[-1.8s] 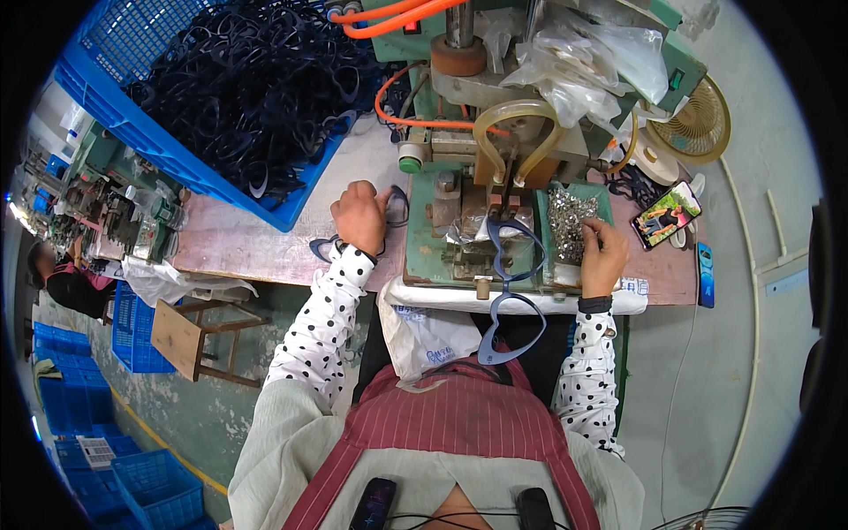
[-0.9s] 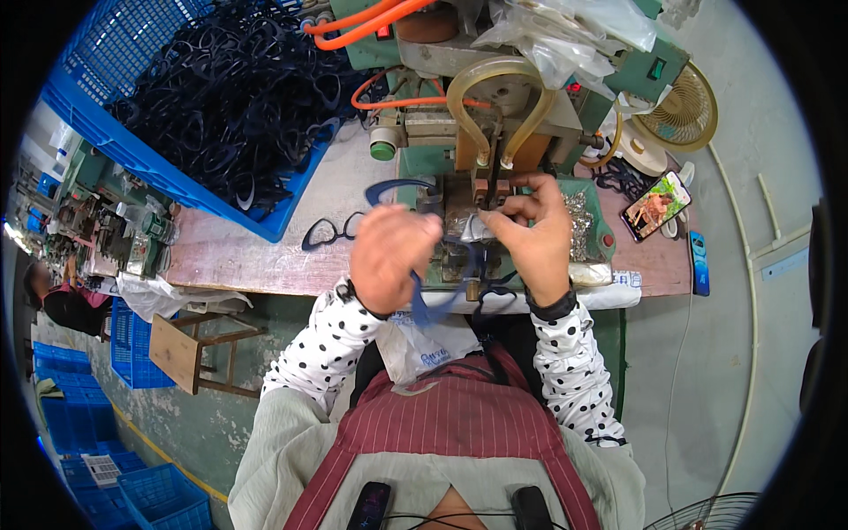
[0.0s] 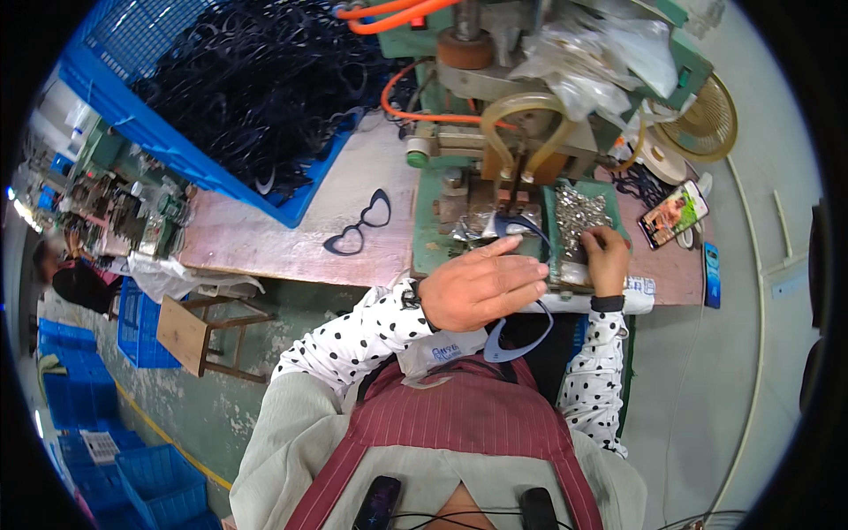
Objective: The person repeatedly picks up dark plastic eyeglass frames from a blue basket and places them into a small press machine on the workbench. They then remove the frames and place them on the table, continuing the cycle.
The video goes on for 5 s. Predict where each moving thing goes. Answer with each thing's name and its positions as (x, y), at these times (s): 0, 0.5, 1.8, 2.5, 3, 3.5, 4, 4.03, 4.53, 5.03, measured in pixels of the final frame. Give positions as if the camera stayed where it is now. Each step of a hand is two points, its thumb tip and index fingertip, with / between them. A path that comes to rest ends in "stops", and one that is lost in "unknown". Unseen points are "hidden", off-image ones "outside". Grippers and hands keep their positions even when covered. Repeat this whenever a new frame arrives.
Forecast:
navy heart-shaped eyeglass frame: (358, 223) (360, 249) (518, 314) (520, 288) stops
left hand: (509, 300)/(535, 285) (366, 306)/(373, 277) (509, 318)/(537, 310) (512, 306)/(542, 291) (265, 81)/(230, 68) (296, 89)/(295, 61) (348, 110)/(363, 89) (353, 108)/(366, 88) (387, 105)/(406, 87) (361, 88)/(371, 83)
right hand: (585, 237)/(590, 233) (601, 230)/(603, 228) (514, 212)/(539, 184) (579, 242)/(588, 234) (591, 239)/(597, 238) (601, 242)/(606, 243) (611, 251)/(616, 248) (612, 251)/(616, 248) (602, 253)/(610, 247) (602, 234)/(606, 236)

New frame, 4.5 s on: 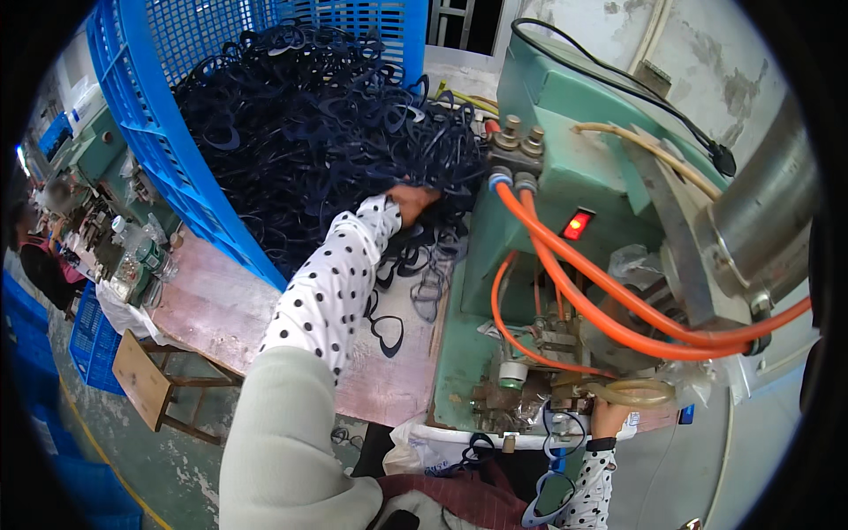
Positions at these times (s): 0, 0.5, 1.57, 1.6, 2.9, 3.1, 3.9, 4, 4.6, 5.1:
navy heart-shaped eyeglass frame: hidden hidden (358, 325) (365, 327) (519, 430) (516, 428) (523, 422) (523, 422) (523, 422) hidden
left hand: (418, 213)/(441, 197) (403, 195)/(413, 190) (393, 362)/(393, 350) (396, 364)/(395, 351) (538, 467)/(566, 453) (537, 467)/(565, 452) (362, 251)/(348, 246) (374, 254)/(359, 249) (336, 305)/(336, 307) (336, 286)/(344, 304)
right hand: (598, 392)/(605, 386) (602, 378)/(605, 378) (601, 374)/(605, 368) (601, 374)/(605, 369) (605, 375)/(616, 362) (592, 391)/(604, 377) (600, 373)/(601, 371) (603, 373)/(604, 373) (606, 377)/(609, 372) (583, 382)/(586, 373)

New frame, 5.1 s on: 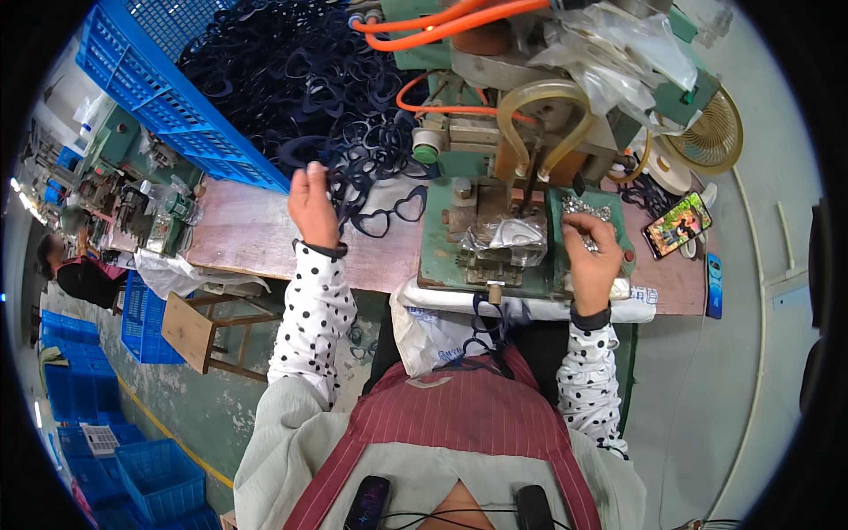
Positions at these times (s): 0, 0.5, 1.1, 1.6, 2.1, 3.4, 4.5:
navy heart-shaped eyeglass frame: (311, 154) (359, 181) (356, 190) (367, 191) (370, 191) (520, 311) (518, 299)
navy heart-shaped eyeglass frame: hidden hidden hidden hidden hidden (527, 288) (509, 273)
left hand: (312, 165)/(324, 181) (342, 161)/(354, 163) (361, 196)/(352, 203) (362, 189)/(370, 190) (351, 175)/(364, 180) (507, 323)/(523, 319) (482, 298)/(485, 277)
right hand: (569, 230)/(569, 219) (547, 226)/(562, 204) (541, 229)/(557, 207) (540, 229)/(556, 206) (535, 226)/(549, 204) (546, 218)/(568, 194) (592, 236)/(595, 236)

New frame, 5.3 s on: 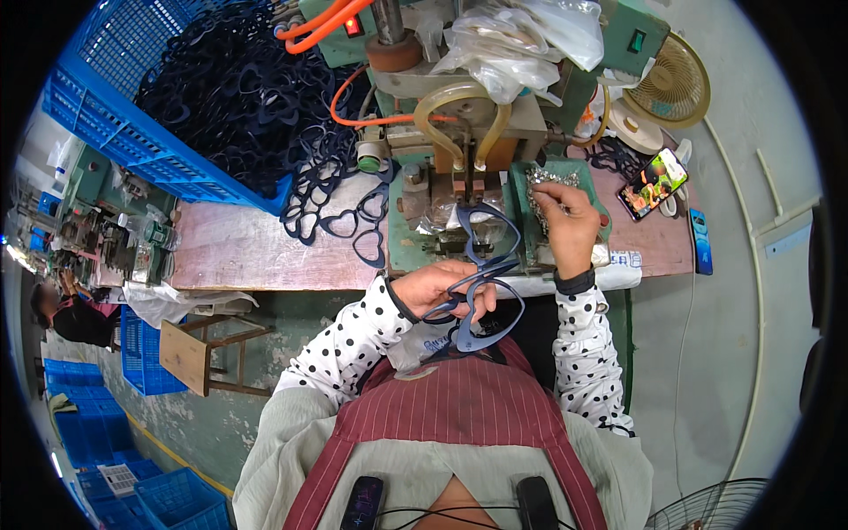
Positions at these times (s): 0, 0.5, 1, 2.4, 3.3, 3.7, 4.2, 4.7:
navy heart-shaped eyeglass frame: (371, 233) (371, 233) (371, 233) (373, 236) (354, 197) (393, 216) (424, 247) (491, 275)
navy heart-shaped eyeglass frame: (470, 288) (466, 297) (489, 340) (488, 273) (488, 273) (488, 273) hidden hidden
left hand: (477, 283)/(490, 304) (467, 292)/(479, 306) (472, 329)/(498, 316) (370, 217)/(363, 214) (350, 211)/(341, 207) (372, 204)/(378, 189) (425, 245)/(439, 225) (483, 284)/(506, 269)
right hand: (539, 198)/(539, 188) (486, 213)/(504, 182) (490, 193)/(515, 157) (569, 206)/(574, 205) (507, 207)/(508, 196) (471, 205)/(495, 172) (475, 199)/(512, 160) (575, 220)/(587, 208)

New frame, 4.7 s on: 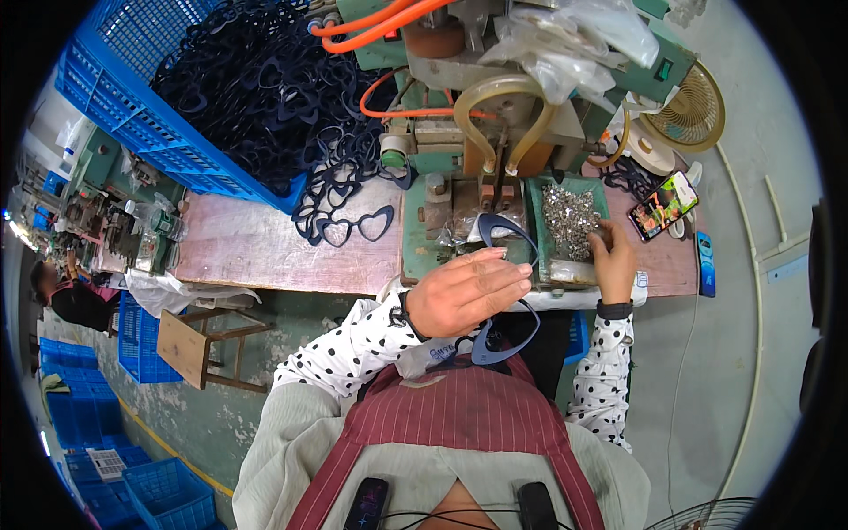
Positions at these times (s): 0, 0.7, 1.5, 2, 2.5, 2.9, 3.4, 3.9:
navy heart-shaped eyeglass frame: (355, 227) (359, 226) (430, 263) (500, 311) (508, 288) stops
left hand: (499, 298)/(525, 285) (352, 217)/(342, 230) (439, 266)/(457, 249) (499, 316)/(527, 301) (501, 304)/(533, 292) (495, 316)/(519, 293) (369, 152)/(355, 149) (331, 179)/(335, 180)
right hand: (588, 238)/(600, 227) (592, 227)/(595, 225) (542, 220)/(541, 206) (500, 215)/(525, 184) (585, 227)/(596, 214) (579, 229)/(585, 227) (593, 224)/(596, 221) (585, 220)/(586, 213)

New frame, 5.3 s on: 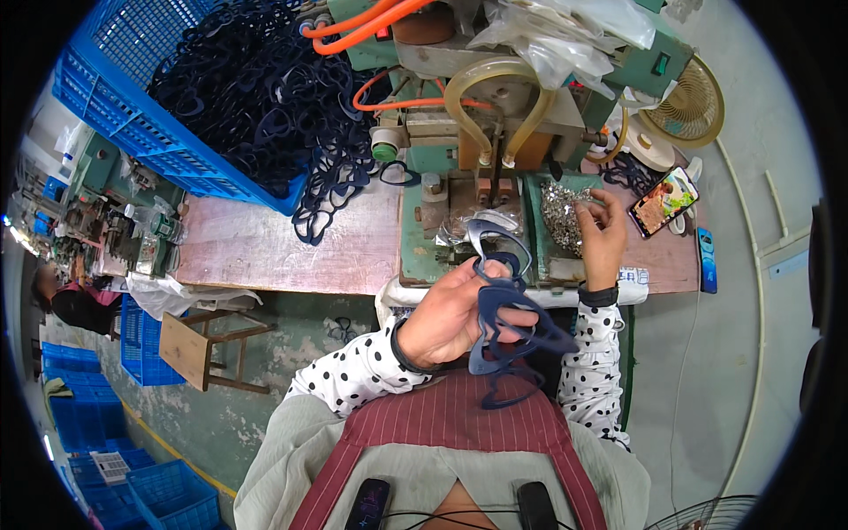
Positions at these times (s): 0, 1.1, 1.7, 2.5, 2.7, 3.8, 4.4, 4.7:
navy heart-shaped eyeglass frame: (526, 322) (528, 307) (506, 292) (506, 292) (506, 292) (540, 297) (519, 308) (543, 294)
left hand: (490, 274)/(503, 273) (467, 265)/(514, 276) (550, 410)/(586, 368) (442, 353)/(432, 344) (443, 348)/(432, 340) (496, 288)/(527, 265) (495, 288)/(521, 277) (508, 285)/(529, 270)
right hand: (579, 206)/(590, 193) (567, 227)/(581, 219) (576, 213)/(580, 212) (572, 210)/(580, 207) (564, 213)/(570, 210) (572, 214)/(577, 211) (576, 212)/(575, 207) (566, 204)/(564, 198)

